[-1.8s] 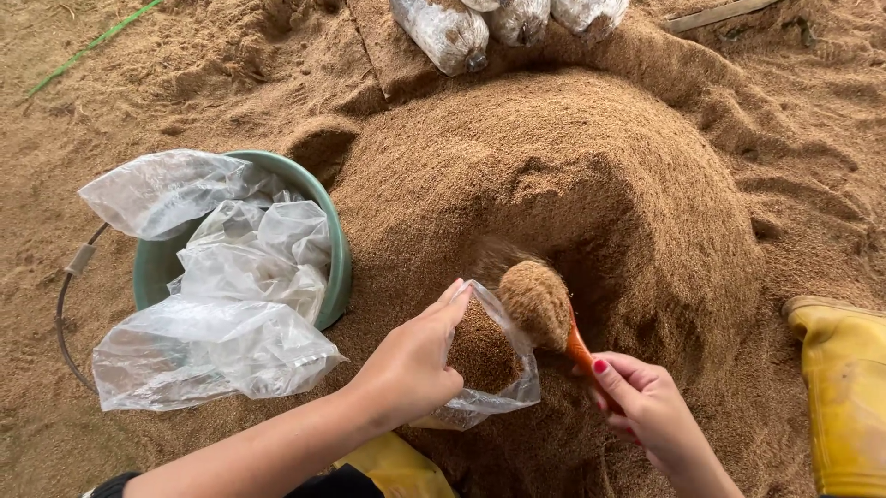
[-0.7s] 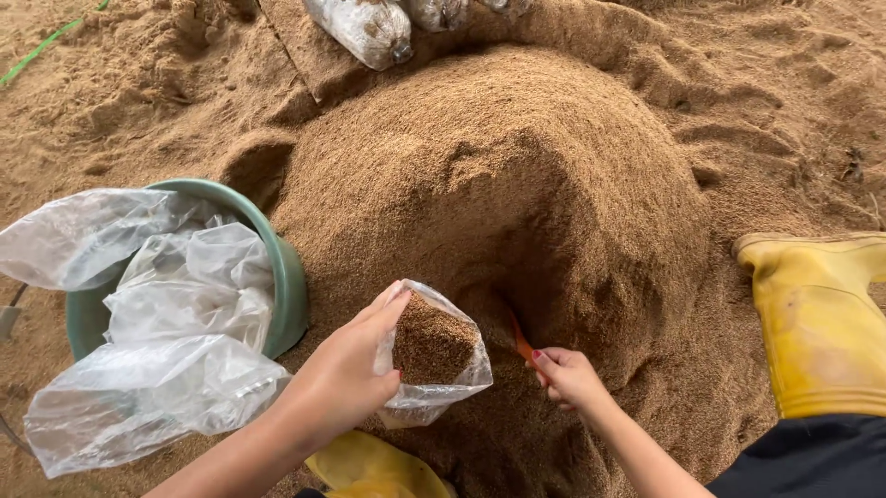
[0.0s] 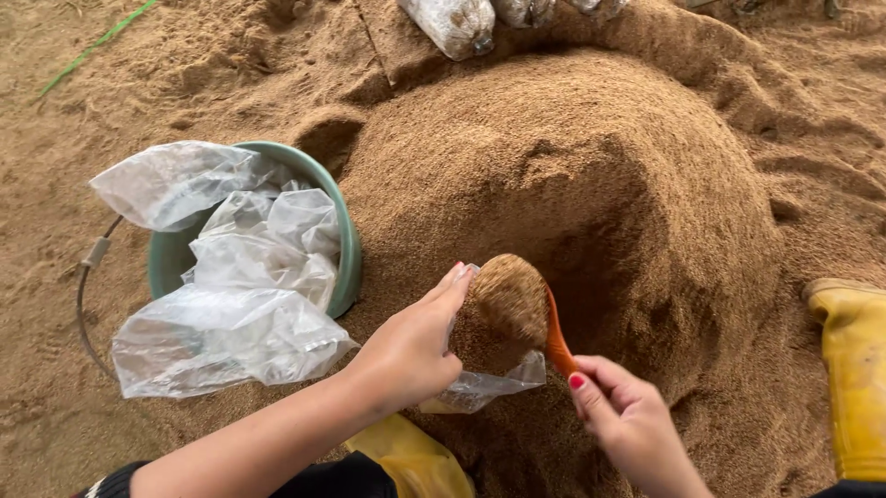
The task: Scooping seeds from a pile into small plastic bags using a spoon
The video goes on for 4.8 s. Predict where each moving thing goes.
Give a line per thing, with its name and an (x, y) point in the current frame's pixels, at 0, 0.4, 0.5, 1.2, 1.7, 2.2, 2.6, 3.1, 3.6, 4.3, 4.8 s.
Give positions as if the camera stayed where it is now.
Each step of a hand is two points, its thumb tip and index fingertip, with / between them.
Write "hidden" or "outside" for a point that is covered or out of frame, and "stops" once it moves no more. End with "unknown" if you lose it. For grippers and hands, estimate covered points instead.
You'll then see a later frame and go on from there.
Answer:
orange plastic spoon: (554, 339) (535, 318) (582, 296) (564, 331) (553, 338) (484, 388) (484, 399) (523, 358) (638, 328) (594, 247) (592, 306)
clear open plastic bag of seeds: (487, 353) (480, 347) (485, 345) (486, 339) (480, 361) (484, 374) (471, 383) (470, 387) (483, 378) (484, 362) (488, 360)
left hand: (434, 361)/(466, 269) (433, 367)/(460, 284) (432, 360)/(460, 281) (448, 336)/(472, 283) (440, 346)/(458, 276) (436, 373)/(462, 304) (427, 379)/(455, 311) (427, 379)/(458, 311) (429, 371)/(460, 311) (457, 353)/(476, 310) (457, 363)/(476, 320)
right hand: (573, 386)/(554, 375) (587, 392)/(573, 347) (611, 367)/(602, 323) (588, 352)/(569, 353) (590, 391)/(571, 365) (512, 423)/(510, 403) (533, 436)/(514, 406) (612, 429)/(573, 383) (674, 402)/(660, 362) (625, 302)/(614, 260) (614, 338)/(610, 310)

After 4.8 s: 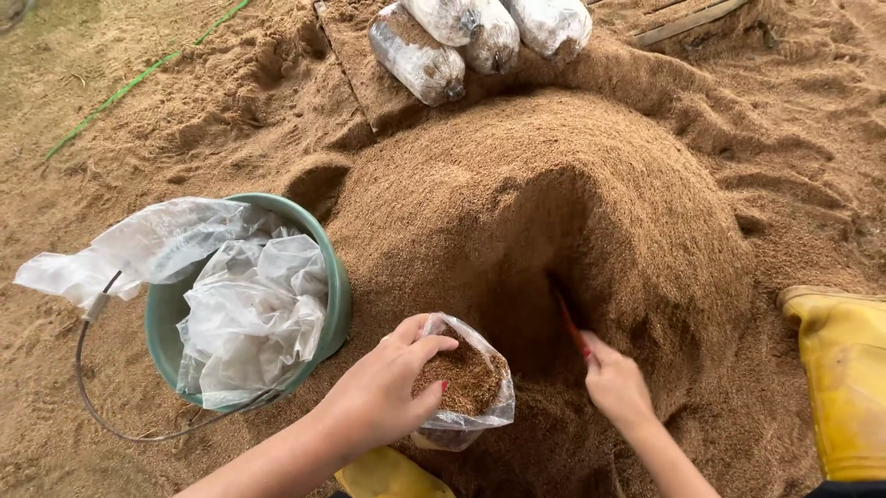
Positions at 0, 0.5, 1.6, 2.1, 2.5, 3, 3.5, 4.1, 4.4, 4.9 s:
orange plastic spoon: (570, 324) (564, 347) (565, 340) (556, 355) (522, 369) (580, 344) (558, 368) (495, 353) (511, 315) (495, 318)
clear open plastic bag of seeds: (464, 385) (461, 384) (456, 384) (454, 386) (451, 393) (444, 378) (449, 375) (439, 390) (451, 374) (448, 399)
left hand: (435, 390)/(450, 346) (421, 382)/(442, 334) (421, 385)/(444, 328) (419, 376)/(447, 336) (401, 379)/(431, 316) (387, 380)/(429, 313) (400, 374)/(426, 307) (372, 378)/(359, 313) (408, 409)/(405, 389) (403, 408)/(396, 404)
right hand: (594, 353)/(588, 326) (593, 361)/(575, 359) (592, 374)/(582, 353) (581, 370)/(564, 370) (558, 409)/(538, 394) (607, 387)/(601, 366) (583, 385)/(569, 385) (545, 413)/(537, 380) (526, 357)/(513, 358) (508, 391)/(508, 402)

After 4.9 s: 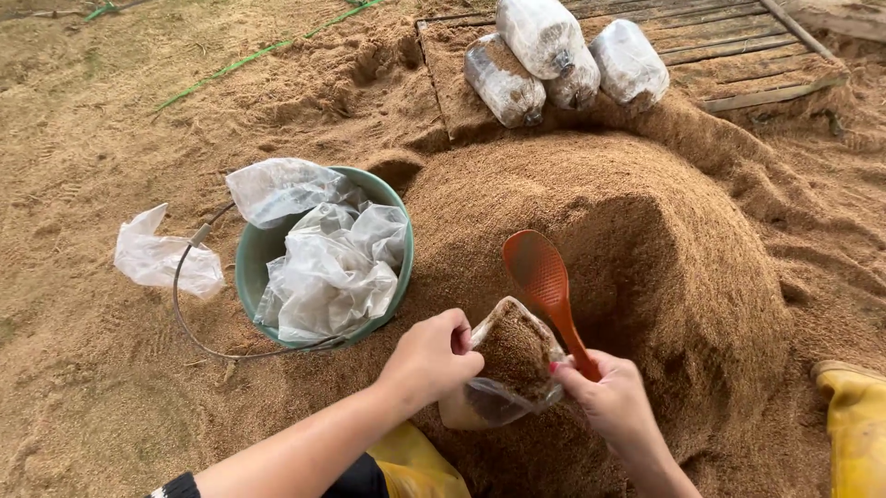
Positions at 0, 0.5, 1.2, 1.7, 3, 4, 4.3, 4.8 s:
orange plastic spoon: (556, 304) (555, 327) (604, 326) (748, 396) stops
clear open plastic bag of seeds: (504, 362) (509, 380) (525, 364) (527, 369) outside outside outside outside
left hand: (469, 356)/(462, 352) (478, 365)/(484, 354) (482, 364)/(448, 363) (437, 372)/(420, 399) (746, 483)/(709, 495) (731, 465)/(693, 459) (712, 485)/(682, 479) outside
right hand: (557, 370)/(555, 379) (567, 387)/(559, 391) (608, 370)/(609, 387) (596, 346)/(595, 374) outside outside outside outside

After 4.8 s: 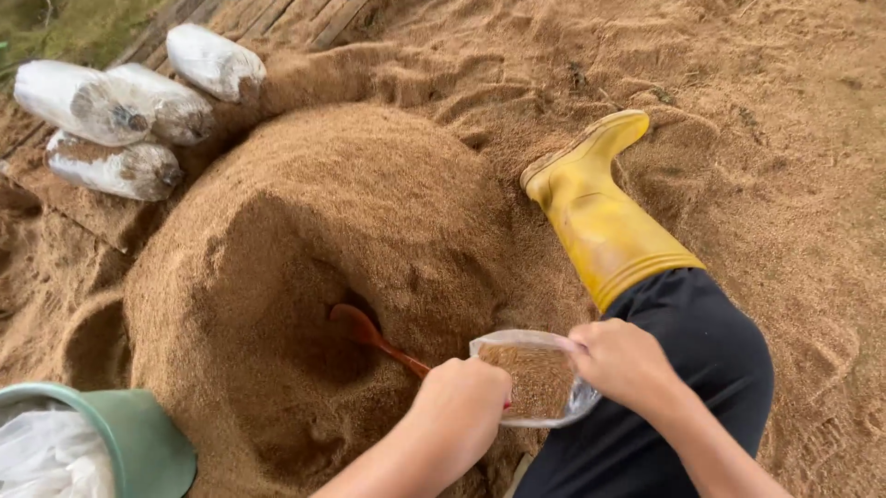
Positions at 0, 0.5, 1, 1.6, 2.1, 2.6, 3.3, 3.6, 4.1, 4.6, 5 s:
orange plastic spoon: (377, 342) (377, 342) (377, 342) (377, 342) (377, 342) (380, 340) (423, 368) (409, 366) (408, 386) (585, 397) (592, 365)
clear open plastic bag of seeds: (533, 379) (567, 364) (541, 363) (537, 381) (533, 372) (551, 367) stops
left hand: (494, 410)/(488, 410) (574, 384)/(512, 414) (499, 386)/(473, 409) (471, 384)/(458, 418) (395, 378)/(414, 354) (274, 452)/(269, 468) (306, 460)/(290, 473) (316, 447)/(281, 468) (290, 436)/(309, 430) (281, 444)/(310, 435) (314, 431)/(329, 419)
right hand: (572, 347)/(581, 360) (574, 355)/(608, 333) (594, 351)/(599, 365) (607, 376)/(618, 395) (565, 358)/(577, 371) (420, 365)/(426, 358) (455, 375)/(442, 373) (445, 379)/(431, 384) (459, 399)/(442, 404) (640, 440)/(614, 436) (674, 448)/(643, 390)

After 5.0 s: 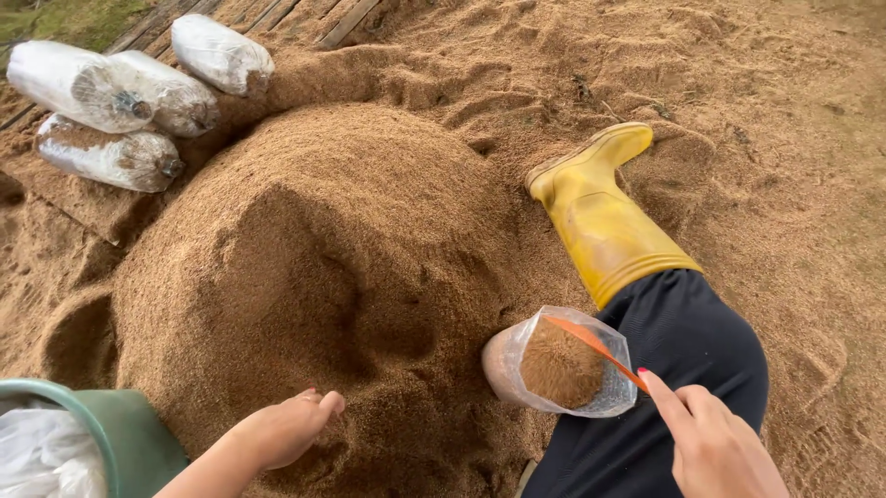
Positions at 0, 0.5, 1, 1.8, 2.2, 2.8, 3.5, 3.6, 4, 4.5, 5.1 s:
orange plastic spoon: (604, 351) (446, 335) (422, 359) (526, 377) (619, 374) (438, 331) (411, 364) (406, 365) (440, 375) (631, 380) (451, 381)
left hand: (315, 427)/(329, 415) (341, 403)/(347, 402) (337, 400)/(339, 395) (333, 414)/(328, 414) (317, 417)/(324, 417) (325, 411)/(329, 401) (335, 397)/(324, 414) (336, 395)/(326, 415) (334, 411)/(328, 412) (324, 438)/(304, 437) (316, 412)/(291, 422)
right hand: (676, 431)/(647, 376) (475, 377)/(475, 357) (458, 375)/(444, 375) (574, 406)/(552, 399) (657, 423)/(639, 399) (479, 385)/(465, 352) (445, 380)/(431, 382) (444, 383)/(429, 386) (489, 395)/(470, 399) (662, 421)/(636, 408) (504, 417)/(482, 386)

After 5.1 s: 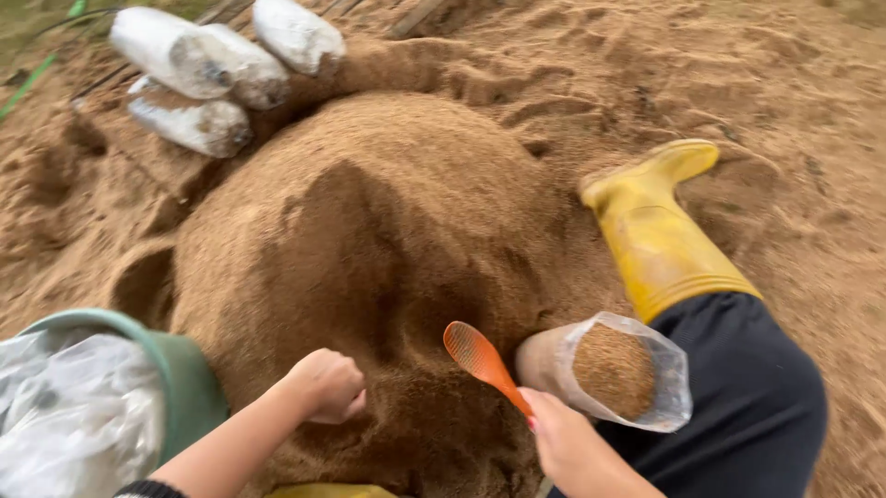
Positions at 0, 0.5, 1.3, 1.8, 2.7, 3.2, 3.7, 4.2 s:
orange plastic spoon: (498, 378) (463, 365) (481, 382) (665, 389) (506, 391) (492, 334) stops
clear open plastic bag of seeds: (605, 369) (605, 369) (605, 369) (605, 369) (605, 369) (605, 369) (598, 383) (588, 385)
left hand: (353, 394)/(329, 401) (345, 390)/(351, 355) (340, 387)/(343, 361) (322, 394)/(336, 379) (334, 395)/(338, 385) (545, 354)/(509, 392) (532, 371)/(518, 401) (540, 365)/(513, 382)
right hand: (540, 423)/(521, 389) (487, 380)/(473, 374) (513, 396)/(501, 409) (686, 412)/(681, 444) (534, 430)/(519, 413) (646, 341)/(666, 316) (663, 372)/(667, 384) (643, 389)/(656, 402)

